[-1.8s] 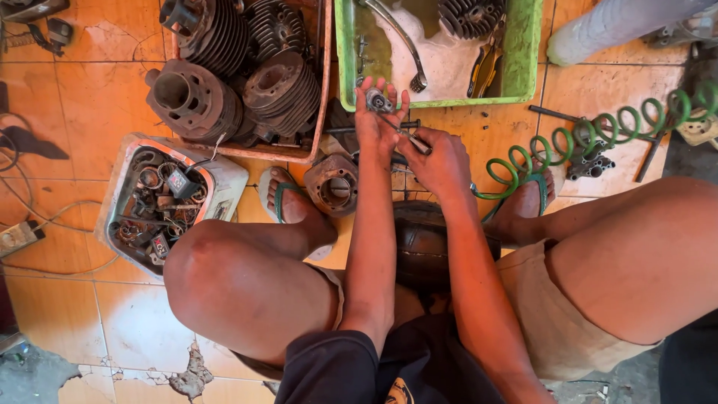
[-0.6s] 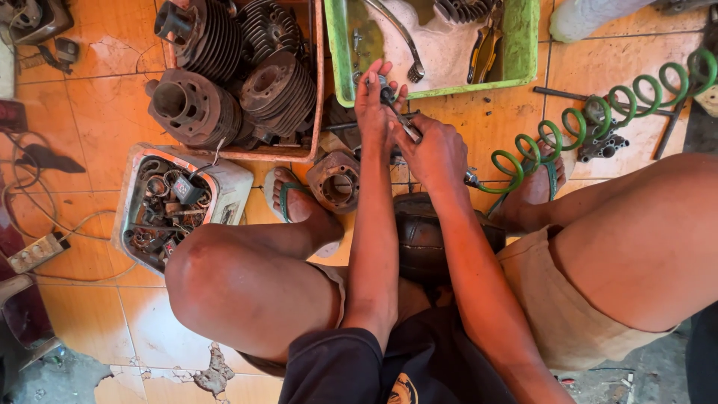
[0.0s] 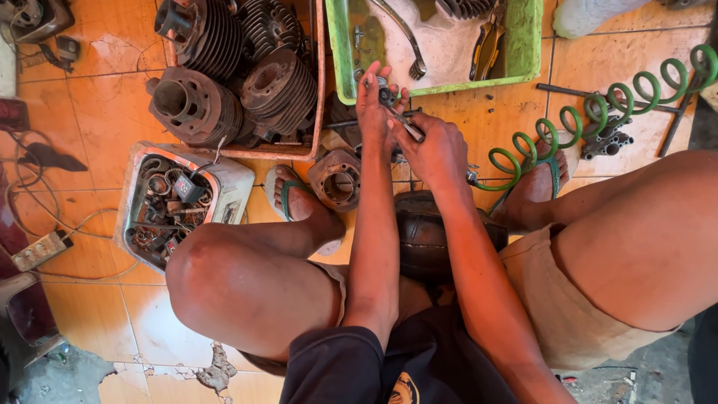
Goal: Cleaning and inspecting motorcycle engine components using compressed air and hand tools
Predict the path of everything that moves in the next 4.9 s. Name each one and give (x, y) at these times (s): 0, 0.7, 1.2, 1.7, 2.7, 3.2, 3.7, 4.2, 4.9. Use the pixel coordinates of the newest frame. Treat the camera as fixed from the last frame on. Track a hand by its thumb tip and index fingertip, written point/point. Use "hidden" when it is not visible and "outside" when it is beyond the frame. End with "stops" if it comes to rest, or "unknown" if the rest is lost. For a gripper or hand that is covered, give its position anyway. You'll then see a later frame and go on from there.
small metal carburetor part: (386, 93) (381, 95) (380, 97) (370, 95) (376, 100) (357, 101) (357, 98) (364, 93) (369, 99)
air blow gun with green coiled hose: (412, 130) (413, 127) (414, 129) (412, 129) (409, 136) (419, 130) (415, 131) (416, 127) (425, 124)
left hand: (371, 75)/(375, 63) (375, 77)/(372, 65) (372, 79)/(368, 68) (350, 83)/(366, 71) (357, 85)/(368, 79) (331, 95)/(344, 77) (332, 92)/(343, 73) (338, 84)/(354, 67) (358, 81)/(369, 89)

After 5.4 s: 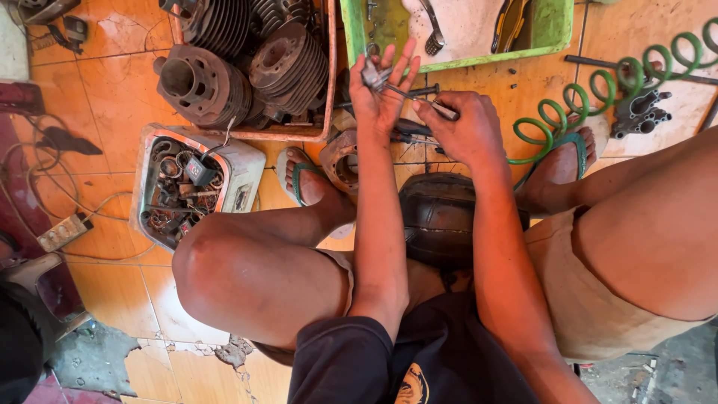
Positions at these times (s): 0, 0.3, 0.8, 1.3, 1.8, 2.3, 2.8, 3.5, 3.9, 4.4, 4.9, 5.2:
small metal carburetor part: (375, 76) (374, 82) (381, 86) (381, 87) (382, 90) (382, 90) (378, 89) (373, 99) stops
left hand: (361, 56)/(373, 64) (360, 65)/(372, 68) (373, 63)/(383, 43) (370, 61)/(379, 48) (371, 60)/(383, 51) (373, 63)/(386, 58) (368, 69)/(388, 60) (367, 85)/(384, 69) stops
right hand: (419, 105)/(440, 118) (418, 112)/(438, 121) (413, 117)/(433, 119) (413, 116)/(433, 129) (414, 113)/(427, 115) (418, 110)/(431, 124) (418, 110)/(433, 124) stops

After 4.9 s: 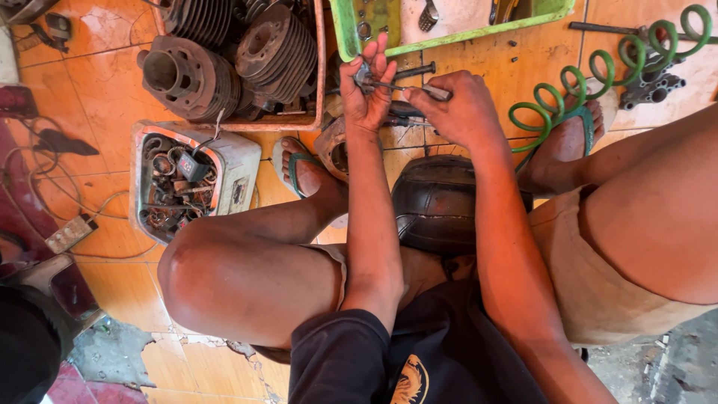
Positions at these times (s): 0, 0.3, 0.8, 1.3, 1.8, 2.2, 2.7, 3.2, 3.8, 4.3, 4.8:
small metal carburetor part: (363, 75) (366, 74) (376, 67) (382, 53) (377, 51) (380, 53) (382, 55) stops
air blow gun with green coiled hose: (436, 92) (439, 89) (447, 83) (432, 93) (428, 93) (428, 94) (426, 98) (423, 98) (421, 100) (421, 100) (428, 98)
left hand: (358, 59)/(373, 43) (358, 58)/(374, 42) (355, 38)/(375, 20) (369, 39)/(365, 28) (368, 38)/(359, 33) (372, 41)/(361, 34) (371, 43)/(361, 38) (369, 45)/(359, 40) (368, 47)/(358, 40) stops
right hand: (410, 97)/(439, 89) (412, 94)/(441, 87) (419, 80)/(434, 95) (410, 92)/(426, 101) (407, 89)/(425, 98) (406, 92)/(427, 90) (406, 97)/(426, 101) (406, 97)/(425, 100) (403, 98)/(423, 103) (404, 98)/(424, 101) (406, 93)/(421, 98)

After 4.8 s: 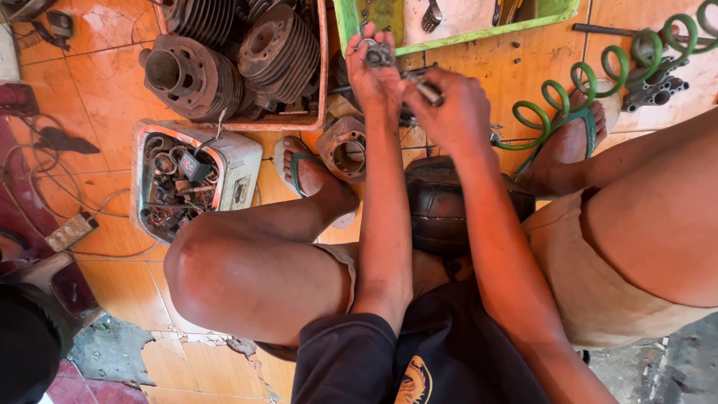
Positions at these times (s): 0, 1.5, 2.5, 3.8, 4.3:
small metal carburetor part: (378, 54) (358, 52) (358, 50) (360, 42) (358, 40)
left hand: (363, 43)/(355, 33) (337, 44)/(359, 16) (344, 51)/(357, 40) (337, 38)/(361, 25) (335, 37)/(362, 28)

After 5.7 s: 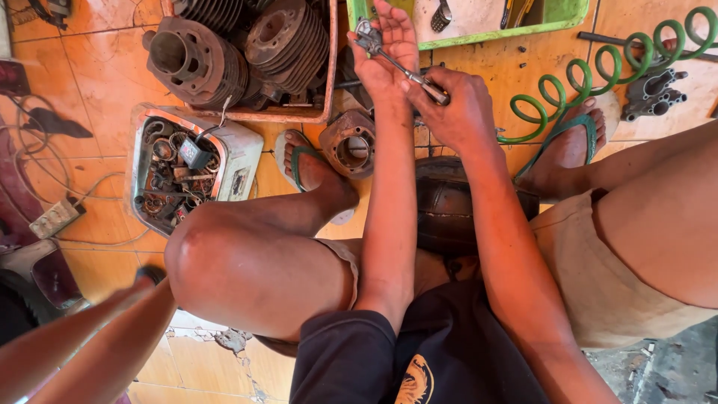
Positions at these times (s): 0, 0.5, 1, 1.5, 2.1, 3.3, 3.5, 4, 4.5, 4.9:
small metal carburetor part: (368, 38) (364, 41) (358, 40) (373, 45) (384, 49) (375, 57) (383, 57) (387, 55) (388, 59) (390, 61)
air blow gun with green coiled hose: (433, 91) (432, 93) (443, 92) (445, 96) (444, 101) (453, 96) (444, 99) (440, 101) (439, 103) (444, 98)
left hand: (345, 30)/(368, 28) (344, 33)/(363, 26) (338, 31)/(356, 26) (347, 29)/outside (368, 29)/(381, 16) (365, 37)/(373, 30) (372, 35)/(383, 28) (377, 34)/(385, 27) (378, 37)/(386, 30) (381, 44)/(387, 35)
right hand: (405, 85)/(427, 98) (405, 88)/(424, 96) (414, 86)/(426, 94) (416, 98)/(427, 85) (421, 97)/(421, 70) (431, 94)/(429, 80) (425, 98)/(426, 85) (425, 97)/(425, 83) (424, 98)/(426, 85) (433, 96)/(431, 81)

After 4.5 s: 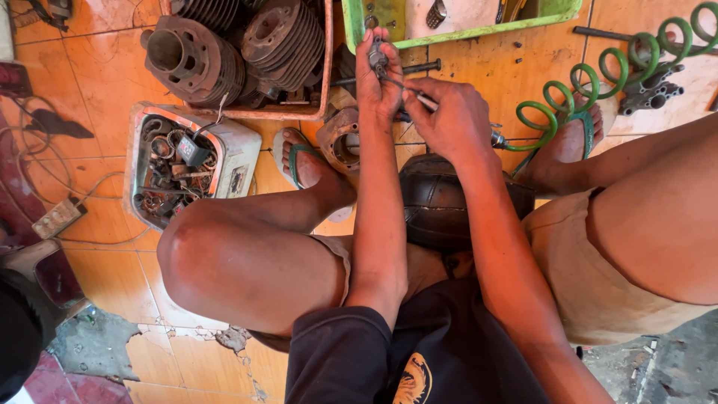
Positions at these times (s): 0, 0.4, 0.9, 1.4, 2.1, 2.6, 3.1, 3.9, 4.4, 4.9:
small metal carburetor part: (378, 57) (381, 60) (379, 66) (386, 63) (621, 65) (654, 88) (674, 83) (665, 85) (658, 98) (672, 80)
air blow gun with green coiled hose: (426, 101) (432, 96) (436, 97) (438, 97) outside outside outside outside outside outside
left hand: (368, 35)/(376, 29) (371, 43)/(377, 33) (369, 45)/(375, 38) (379, 41)/(387, 34) (613, 74)/(616, 55) (626, 114)/(673, 69) (642, 109)/(685, 65) (649, 111)/(682, 81) (643, 122)/(653, 105) (640, 107)/(655, 88)
right hand: (411, 96)/(414, 83) (421, 94)/(418, 79) (422, 92)/(423, 78) (423, 92)/(424, 78) outside outside outside outside outside outside

